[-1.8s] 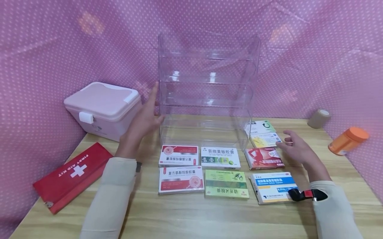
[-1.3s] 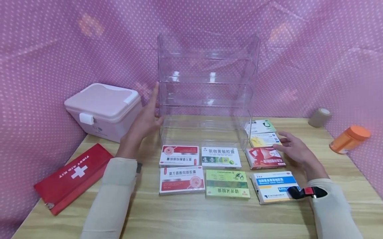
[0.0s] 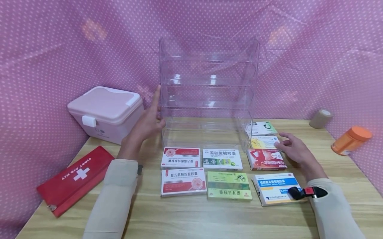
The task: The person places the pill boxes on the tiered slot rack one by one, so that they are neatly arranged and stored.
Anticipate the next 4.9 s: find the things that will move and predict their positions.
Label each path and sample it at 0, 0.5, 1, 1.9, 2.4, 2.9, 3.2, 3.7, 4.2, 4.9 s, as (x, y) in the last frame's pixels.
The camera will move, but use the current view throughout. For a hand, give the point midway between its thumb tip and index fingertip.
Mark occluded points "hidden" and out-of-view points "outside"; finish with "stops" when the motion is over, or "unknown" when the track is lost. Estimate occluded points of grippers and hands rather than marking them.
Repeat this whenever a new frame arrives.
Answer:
yellow and white pill box: (265, 142) (266, 142) (266, 143) (268, 143) (268, 143) (273, 140) (279, 133) (294, 114) (282, 106) (256, 97)
right hand: (275, 137) (273, 138) (272, 139) (274, 140) (276, 140) (282, 135) (290, 130) (307, 117) (296, 108) (269, 99)

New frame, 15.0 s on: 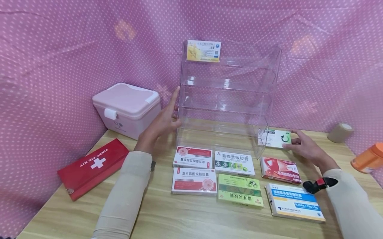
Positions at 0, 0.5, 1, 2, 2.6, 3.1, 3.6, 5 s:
white pill box with green circular arrow: (275, 138) (277, 136) (304, 103) (269, 39) (252, 45) (248, 45) (245, 48) (241, 53)
right hand: (284, 136) (287, 133) (312, 109) (284, 36) (266, 38) (261, 41) (257, 41) (257, 49)

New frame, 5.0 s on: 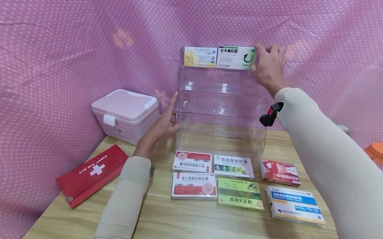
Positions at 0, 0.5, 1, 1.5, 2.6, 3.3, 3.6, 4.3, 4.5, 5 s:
right hand: (253, 54) (264, 58) (281, 94) (287, 137) (291, 170) (290, 171) (290, 171) stops

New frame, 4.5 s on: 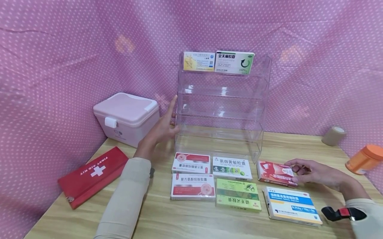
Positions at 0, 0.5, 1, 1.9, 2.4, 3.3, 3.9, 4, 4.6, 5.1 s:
red pill box: (277, 173) (277, 173) (277, 173) (277, 173) (278, 168) (271, 136) (240, 93) (236, 87) (225, 82) (205, 82)
right hand: (286, 171) (285, 171) (284, 172) (284, 171) (285, 165) (281, 132) (250, 89) (246, 82) (235, 77) (215, 78)

